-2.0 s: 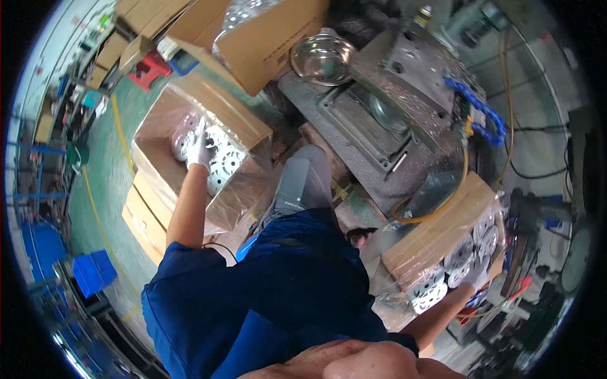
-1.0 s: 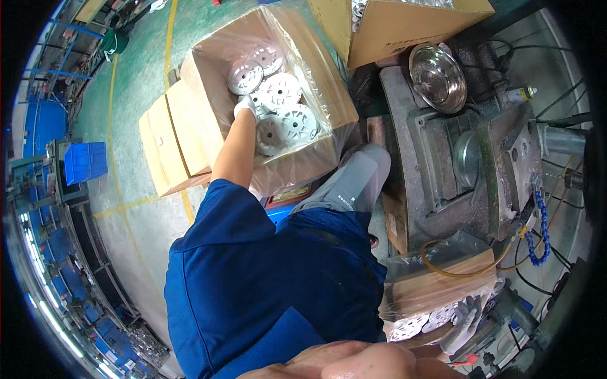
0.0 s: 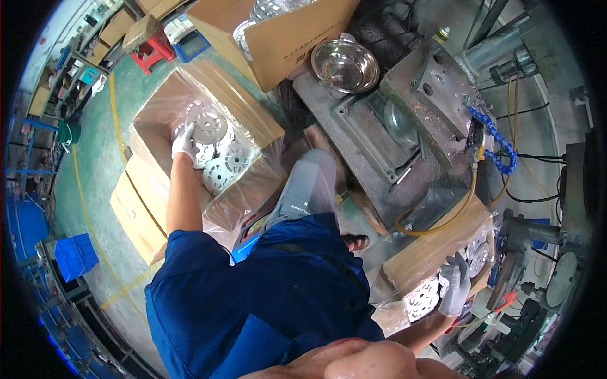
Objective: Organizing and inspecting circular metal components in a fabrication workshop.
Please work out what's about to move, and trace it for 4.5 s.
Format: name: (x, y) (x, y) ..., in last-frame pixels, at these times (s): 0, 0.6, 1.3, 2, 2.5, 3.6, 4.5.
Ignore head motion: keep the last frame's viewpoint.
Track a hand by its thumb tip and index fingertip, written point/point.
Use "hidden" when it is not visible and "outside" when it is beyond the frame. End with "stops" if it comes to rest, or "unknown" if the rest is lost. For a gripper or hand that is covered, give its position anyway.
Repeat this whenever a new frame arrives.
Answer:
round silver metal disc: (206, 124) (385, 192) (419, 188) (396, 159) (435, 77) stops
left hand: (192, 123)/(194, 124) (338, 185)/(346, 163) (393, 190)/(391, 168) (401, 147)/(382, 118) (445, 68)/(416, 41) (440, 68)/(410, 52) (443, 70)/(414, 53)
right hand: (458, 266)/(457, 255) (423, 217)/(371, 219) (410, 217)/(418, 197) (401, 187)/(396, 178) (380, 243)/(377, 231) (386, 252)/(386, 240) (383, 254)/(382, 246)

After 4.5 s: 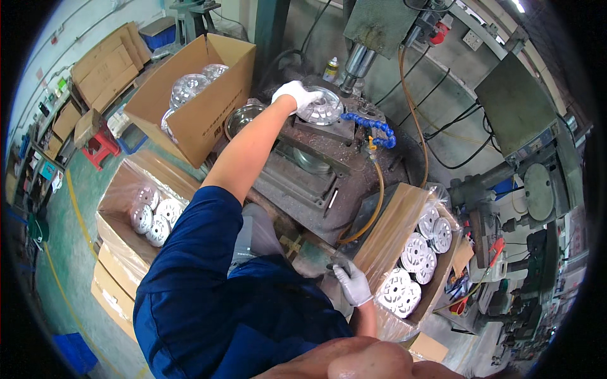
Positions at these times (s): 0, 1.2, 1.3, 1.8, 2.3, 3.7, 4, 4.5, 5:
round silver metal disc: (319, 106) (328, 105) (328, 105) (328, 104) (329, 104) (231, 179) (334, 238) (457, 283) (422, 264)
left hand: (323, 96)/(299, 94) (328, 94)/(312, 94) (328, 94)/(312, 94) unknown
right hand: (336, 268)/(333, 262) (353, 236)/(350, 228) (353, 236)/(350, 228) (352, 237)/(350, 227) (357, 238)/(355, 231) (350, 233)/(349, 223) (354, 228)/(355, 212) (468, 290)/(466, 288) (434, 277)/(430, 277)

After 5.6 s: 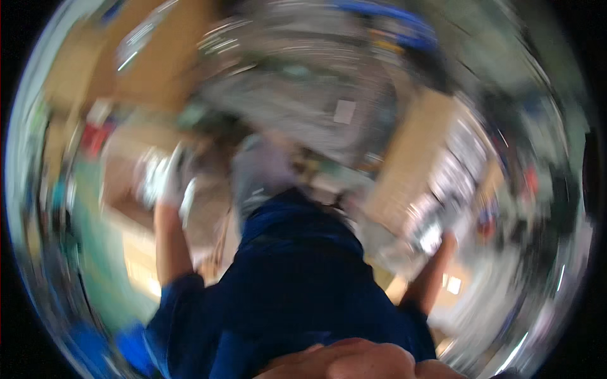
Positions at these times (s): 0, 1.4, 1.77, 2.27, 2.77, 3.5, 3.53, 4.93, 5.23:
round silver metal disc: hidden (207, 139) (325, 136) (276, 32) (305, 3) stops
left hand: (180, 152)/(186, 145) (196, 158)/(194, 142) (292, 169)/(282, 105) (272, 19)/(248, 8) outside outside outside outside outside
right hand: (453, 206)/(456, 202) (335, 172)/(309, 172) (347, 154)/(342, 133) (349, 193)/(341, 177) (367, 210)/(359, 200) (374, 210)/(370, 198) (374, 209)/(370, 198) (360, 217)/(359, 208) (360, 211)/(359, 199)

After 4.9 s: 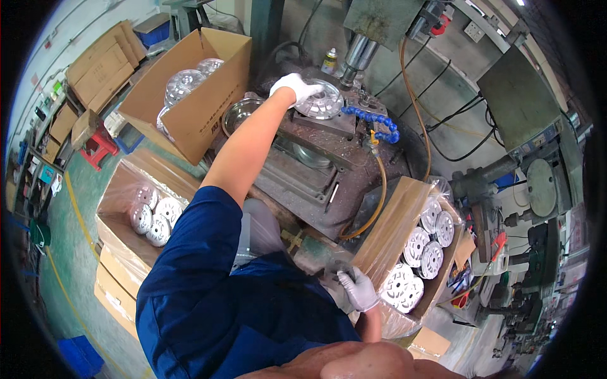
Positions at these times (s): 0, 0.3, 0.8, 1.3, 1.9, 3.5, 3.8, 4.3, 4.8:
round silver metal disc: (319, 99) (318, 100) (318, 99) (318, 99) (285, 98) (408, 294) (408, 299) hidden hidden
left hand: (323, 90)/(297, 85) (322, 91)/(298, 86) (322, 89)/(297, 86) (321, 91)/(298, 87) (271, 76)/(264, 79) (258, 199)/(257, 203) (225, 195)/(228, 200) (167, 194)/(170, 186) (155, 234)/(149, 231)
right hand: (338, 275)/(337, 269) (339, 270)/(338, 262) (341, 272)/(339, 266) (343, 275)/(342, 267) (346, 277)/(347, 269) (400, 291)/(409, 281) (397, 292)/(411, 280) (407, 290)/(411, 285) (404, 269)/(407, 254)

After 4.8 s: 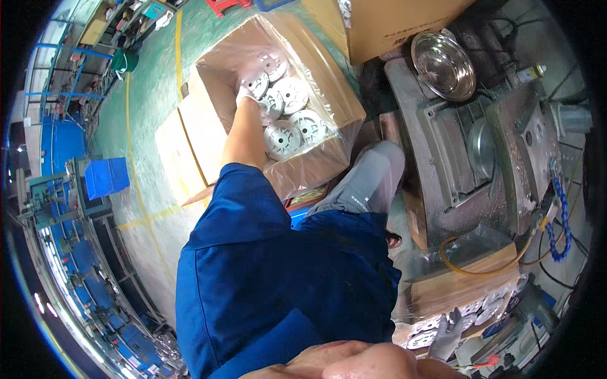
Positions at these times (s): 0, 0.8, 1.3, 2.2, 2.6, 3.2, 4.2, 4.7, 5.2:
round silver metal disc: (253, 84) (249, 66) (472, 262) (525, 282) (558, 161) (552, 144) (550, 148) stops
left hand: (254, 104)/(249, 97) (241, 69)/(243, 72) (429, 231)/(442, 215) (510, 196)/(510, 151) (544, 126)/(533, 77) (538, 118)/(516, 76) (538, 114)/(516, 79) (538, 116)/(514, 77) (537, 90)/(522, 91)
right hand: (447, 316)/(459, 307) (445, 304)/(457, 293) (462, 253)/(421, 230) (458, 254)/(491, 243) (415, 279)/(416, 269) (423, 281)/(426, 271) (422, 293)/(426, 283) (421, 290)/(426, 280) (417, 296)/(423, 281)

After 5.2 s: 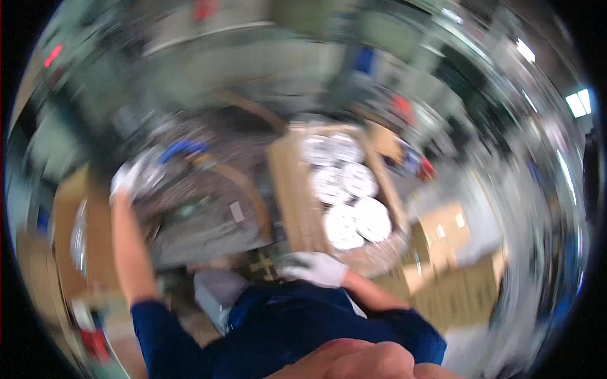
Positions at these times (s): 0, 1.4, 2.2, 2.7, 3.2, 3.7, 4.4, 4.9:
round silver metal disc: (146, 172) (137, 173) (134, 174) (134, 171) (135, 172) (130, 173) (131, 168) (128, 178)
left hand: (136, 156)/(144, 164) (131, 158)/(129, 169) (130, 157)/(129, 169) (131, 155)/(129, 166) (129, 158)/(126, 168) (126, 157)/(124, 166) (124, 154)/(123, 161) (128, 169)/(124, 165)
right hand: (288, 272)/(286, 260) (277, 274)/(273, 260) (279, 274)/(275, 260) (291, 264)/(287, 250) (400, 180)/(407, 170) (394, 172)/(398, 167) (346, 237)/(342, 223) (337, 247)/(336, 233)

